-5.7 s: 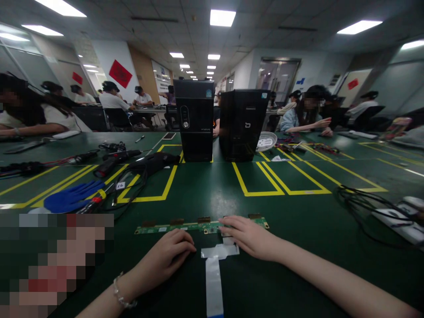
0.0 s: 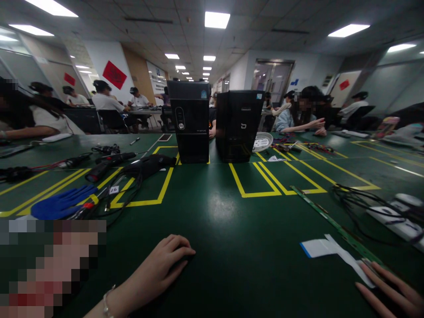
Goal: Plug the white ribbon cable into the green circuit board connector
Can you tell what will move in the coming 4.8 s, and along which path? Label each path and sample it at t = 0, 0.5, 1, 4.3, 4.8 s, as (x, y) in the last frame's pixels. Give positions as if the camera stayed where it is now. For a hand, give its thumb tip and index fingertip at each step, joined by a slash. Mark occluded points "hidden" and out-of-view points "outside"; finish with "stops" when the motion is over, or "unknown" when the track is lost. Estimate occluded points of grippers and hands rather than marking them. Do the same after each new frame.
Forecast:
long green circuit board: (331, 223) (331, 223) (331, 223) hidden (297, 252)
left hand: (181, 261)/(195, 255) (181, 262)/(195, 256) (181, 262)/(195, 256) (183, 260)/(197, 255) (230, 228)/(236, 218)

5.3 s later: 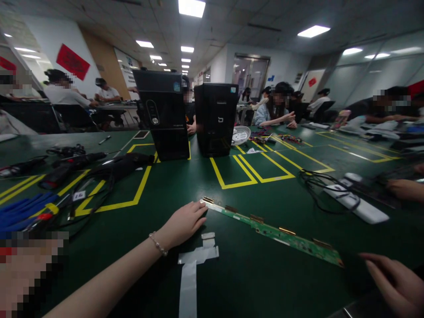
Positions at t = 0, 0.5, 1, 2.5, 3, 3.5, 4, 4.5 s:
long green circuit board: (264, 228) (199, 217) (185, 219) (181, 221) stops
white ribbon cable: (191, 266) (191, 266) (191, 266) (211, 239) (213, 238) stops
left hand: (204, 219)/(208, 208) (156, 239)/(153, 224) (137, 247)/(132, 231) (221, 276)/(216, 236) (222, 271)/(215, 232) (221, 269)/(214, 231) (218, 265)/(213, 230) (220, 263)/(213, 229)
right hand: (359, 263)/(350, 256) (269, 263)/(256, 251) (242, 223)/(230, 220) (219, 218)/(208, 212) (219, 218)/(207, 214) stops

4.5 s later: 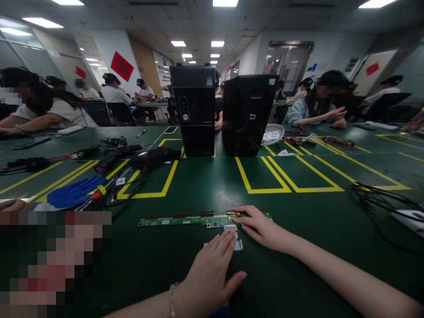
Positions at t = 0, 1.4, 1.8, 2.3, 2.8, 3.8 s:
white ribbon cable: (237, 245) (236, 245) (237, 245) (236, 245) (233, 246) (216, 259)
left hand: (244, 277)/(237, 237) (244, 281)/(237, 237) (243, 276)/(238, 237) (246, 274)/(238, 236) (235, 259)/(236, 234) (188, 264)/(202, 243)
right hand: (245, 227)/(233, 221) (245, 227)/(232, 221) (245, 227)/(233, 221) (245, 227)/(232, 221) (245, 227)/(232, 221) (254, 228)/(242, 217)

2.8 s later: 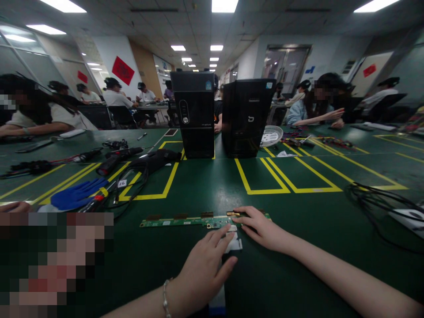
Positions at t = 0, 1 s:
white ribbon cable: (233, 246) (217, 259)
left hand: (234, 258)/(236, 234) (189, 264)/(203, 244)
right hand: (244, 227)/(232, 221) (253, 228)/(242, 218)

